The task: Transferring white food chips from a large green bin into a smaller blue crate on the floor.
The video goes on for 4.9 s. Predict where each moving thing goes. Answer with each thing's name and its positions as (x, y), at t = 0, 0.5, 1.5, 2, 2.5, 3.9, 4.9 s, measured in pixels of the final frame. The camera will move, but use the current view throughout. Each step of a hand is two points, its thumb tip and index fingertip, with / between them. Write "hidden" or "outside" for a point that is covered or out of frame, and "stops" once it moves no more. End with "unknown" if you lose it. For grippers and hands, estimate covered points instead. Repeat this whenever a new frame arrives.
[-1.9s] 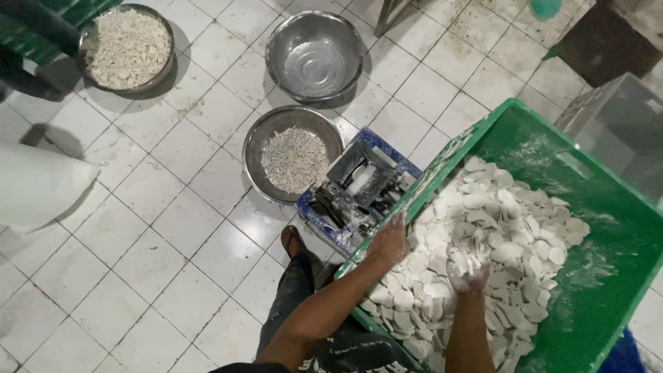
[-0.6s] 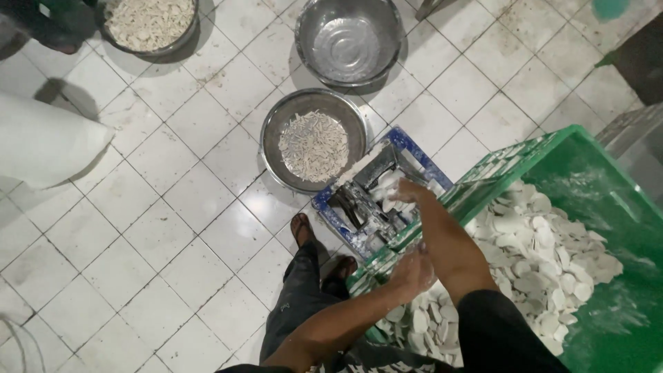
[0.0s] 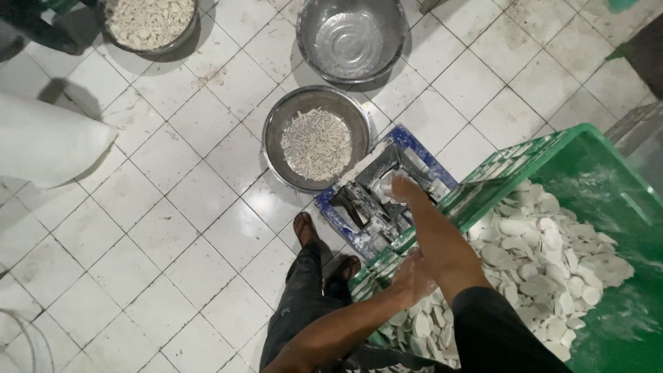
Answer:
handful of white chips: (387, 188) (388, 186) (396, 183) (402, 188) stops
left hand: (446, 261)/(438, 256) (440, 273)/(435, 266) (438, 270)/(434, 263) (436, 271)/(430, 272) (453, 267)/(444, 247) (447, 265)/(442, 262) (437, 265)/(440, 246)
right hand: (383, 191)/(392, 180) (382, 190)/(393, 181) (390, 181)/(395, 176) (395, 182)/(410, 172) (397, 180)/(413, 175) (397, 177)/(413, 176) (402, 179)/(420, 176)

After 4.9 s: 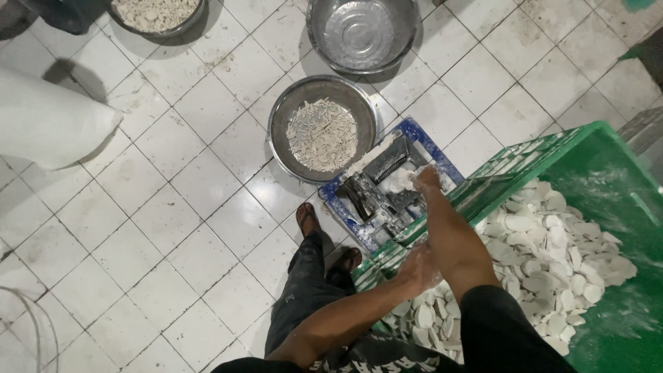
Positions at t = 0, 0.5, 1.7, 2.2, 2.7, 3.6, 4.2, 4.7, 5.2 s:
handful of white chips: hidden hidden hidden hidden (437, 288) (478, 204) (418, 173) (407, 187) (416, 182)
left hand: (443, 260)/(446, 242) (448, 258)/(448, 248) (437, 254)/(435, 233) (434, 254)/(435, 226) (436, 257)/(435, 226) (439, 258)/(437, 232) (442, 244)/(440, 228) (449, 255)/(449, 244) (448, 253)/(440, 238)
right hand: (409, 174)/(427, 171) (411, 171)/(427, 171) (453, 231)/(464, 223) (416, 291)/(432, 284) (432, 298)/(434, 281) (478, 218)/(484, 205) (416, 168)/(421, 175) (409, 182)/(404, 179) (416, 180)/(411, 183)

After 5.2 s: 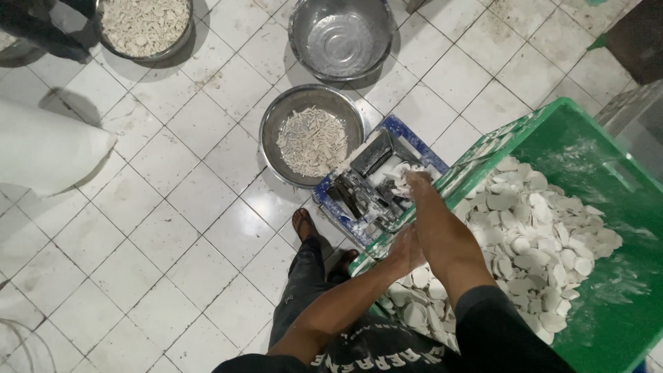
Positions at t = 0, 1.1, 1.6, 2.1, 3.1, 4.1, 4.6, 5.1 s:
handful of white chips: (406, 178) (406, 176) (405, 179) (399, 182) (412, 160) hidden hidden hidden
left hand: (441, 240)/(432, 227) (438, 245)/(429, 225) (434, 236)/(426, 219) (436, 237)/(427, 220) (438, 247)/(431, 232) (407, 248)/(402, 229) (411, 241)/(405, 229) (418, 239)/(411, 227)
right hand: (405, 176)/(402, 179) (406, 183)/(407, 173) (407, 185)/(405, 170) (398, 174)/(399, 177) (412, 155)/(413, 155) (397, 284)/(407, 273) (485, 218)/(495, 210) (459, 224)/(463, 218)

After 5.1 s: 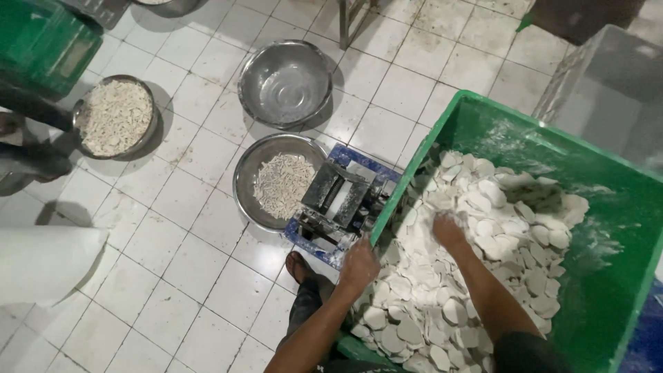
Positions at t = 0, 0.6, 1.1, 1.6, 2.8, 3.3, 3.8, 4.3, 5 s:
handful of white chips: hidden hidden hidden (473, 260) (360, 189) (364, 185) (367, 178) (365, 195) (364, 183)
left hand: (377, 254)/(370, 243) (378, 254)/(370, 236) (377, 253)/(373, 234) (379, 253)/(374, 240) (389, 238)/(391, 230) (378, 229)/(384, 227) (395, 244)/(389, 234) (404, 250)/(389, 225) (402, 251)/(384, 225)
right hand: (435, 224)/(439, 216) (404, 279)/(413, 256) (400, 292)/(418, 270) (441, 271)/(466, 274) (355, 187)/(365, 175) (360, 184)/(371, 178) (360, 182)/(374, 176) (355, 188)/(369, 183) (358, 183)/(376, 175)

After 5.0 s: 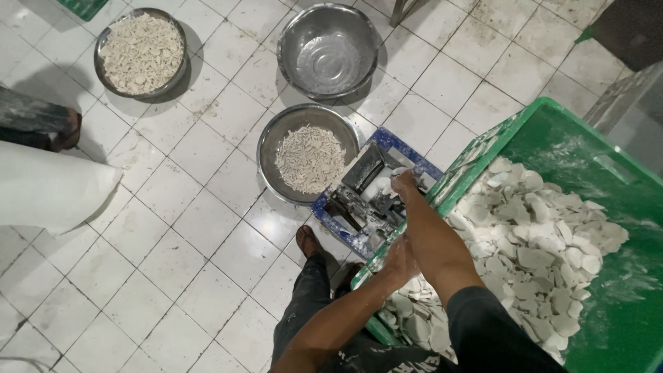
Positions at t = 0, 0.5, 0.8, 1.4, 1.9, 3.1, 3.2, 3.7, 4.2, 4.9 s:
handful of white chips: hidden hidden hidden hidden hidden (399, 172) (399, 182) (393, 195) (393, 197) (396, 200)
left hand: (440, 256)/(423, 227) (429, 249)/(426, 238) (420, 253)/(418, 239) (405, 255)/(400, 244) (410, 257)/(402, 241) (429, 259)/(414, 234) (429, 262)/(418, 241) (424, 252)/(428, 242) (435, 261)/(425, 239) (429, 260)/(420, 238)
right hand: (391, 176)/(410, 172) (389, 175)/(409, 172) (394, 163)/(398, 159) (437, 213)/(446, 215) (411, 256)/(421, 248) (394, 174)/(396, 164) (396, 179)/(392, 175) (391, 189)/(387, 187) (392, 195)/(383, 195) (397, 198)/(389, 195)

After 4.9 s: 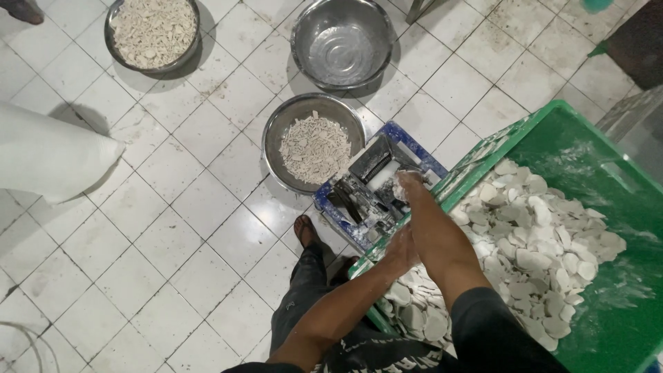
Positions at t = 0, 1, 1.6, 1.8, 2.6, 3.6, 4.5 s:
handful of white chips: hidden hidden hidden hidden (395, 162) (398, 184) (395, 188)
left hand: (436, 240)/(427, 220) (442, 237)/(432, 224) (425, 246)/(418, 226) (426, 244)/(421, 228) (429, 248)/(423, 227) (443, 253)/(435, 252) (444, 254)/(440, 254)
right hand: (404, 185)/(396, 182) (403, 199)/(409, 190) (488, 153)/(489, 145) (508, 189)/(530, 193) (403, 166)/(409, 161) (395, 182)/(396, 178) (390, 187)/(399, 184)

